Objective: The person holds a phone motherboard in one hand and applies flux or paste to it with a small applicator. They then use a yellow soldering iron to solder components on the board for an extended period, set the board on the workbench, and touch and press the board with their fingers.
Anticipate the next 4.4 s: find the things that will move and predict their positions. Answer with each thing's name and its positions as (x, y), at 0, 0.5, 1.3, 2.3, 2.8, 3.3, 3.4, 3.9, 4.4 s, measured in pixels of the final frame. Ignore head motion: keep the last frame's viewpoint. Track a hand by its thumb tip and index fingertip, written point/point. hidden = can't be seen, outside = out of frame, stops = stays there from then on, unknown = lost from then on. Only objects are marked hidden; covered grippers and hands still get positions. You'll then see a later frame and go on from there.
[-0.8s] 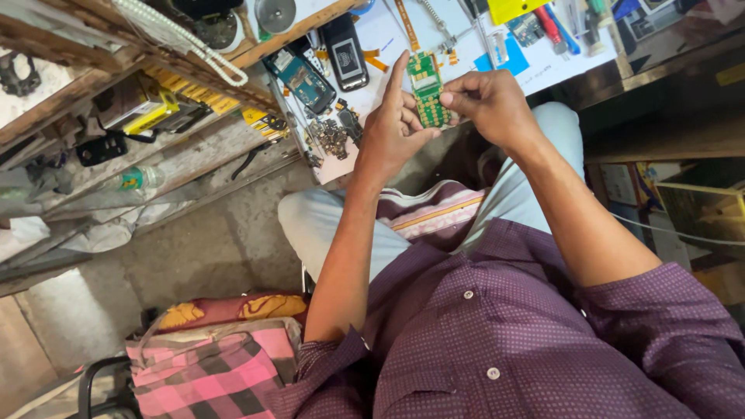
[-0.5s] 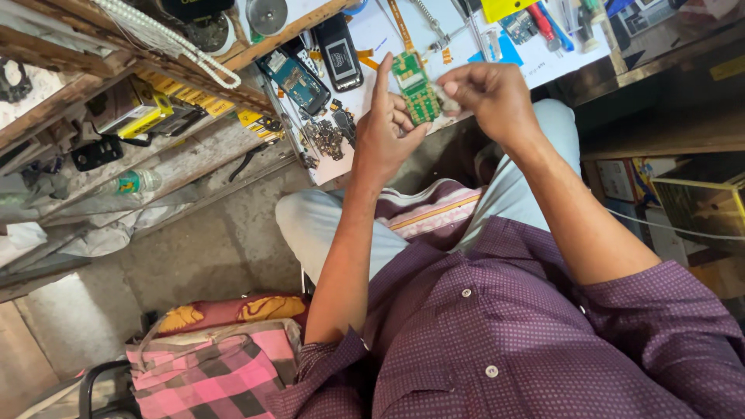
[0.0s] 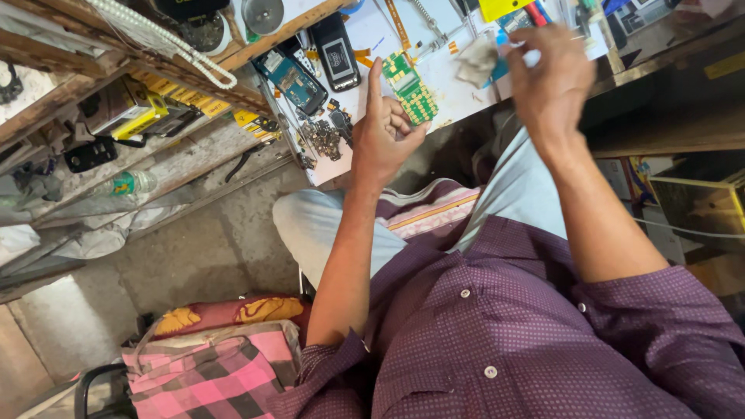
blue and white toothbrush: (544, 12) (557, 25) (575, 45) hidden hidden hidden (541, 20) (463, 84) (451, 94)
left hand: (426, 127)/(373, 61) (425, 126)/(382, 61) (427, 127)/(382, 61) (426, 123)/(385, 54) (429, 124)/(386, 55) (428, 121)/(386, 51) (428, 121)/(386, 52) (425, 132)/(396, 57) (427, 135)/(398, 59)
right hand: (511, 49)/(513, 37) (552, 30)/(559, 20) (595, 82)/(597, 53) unknown

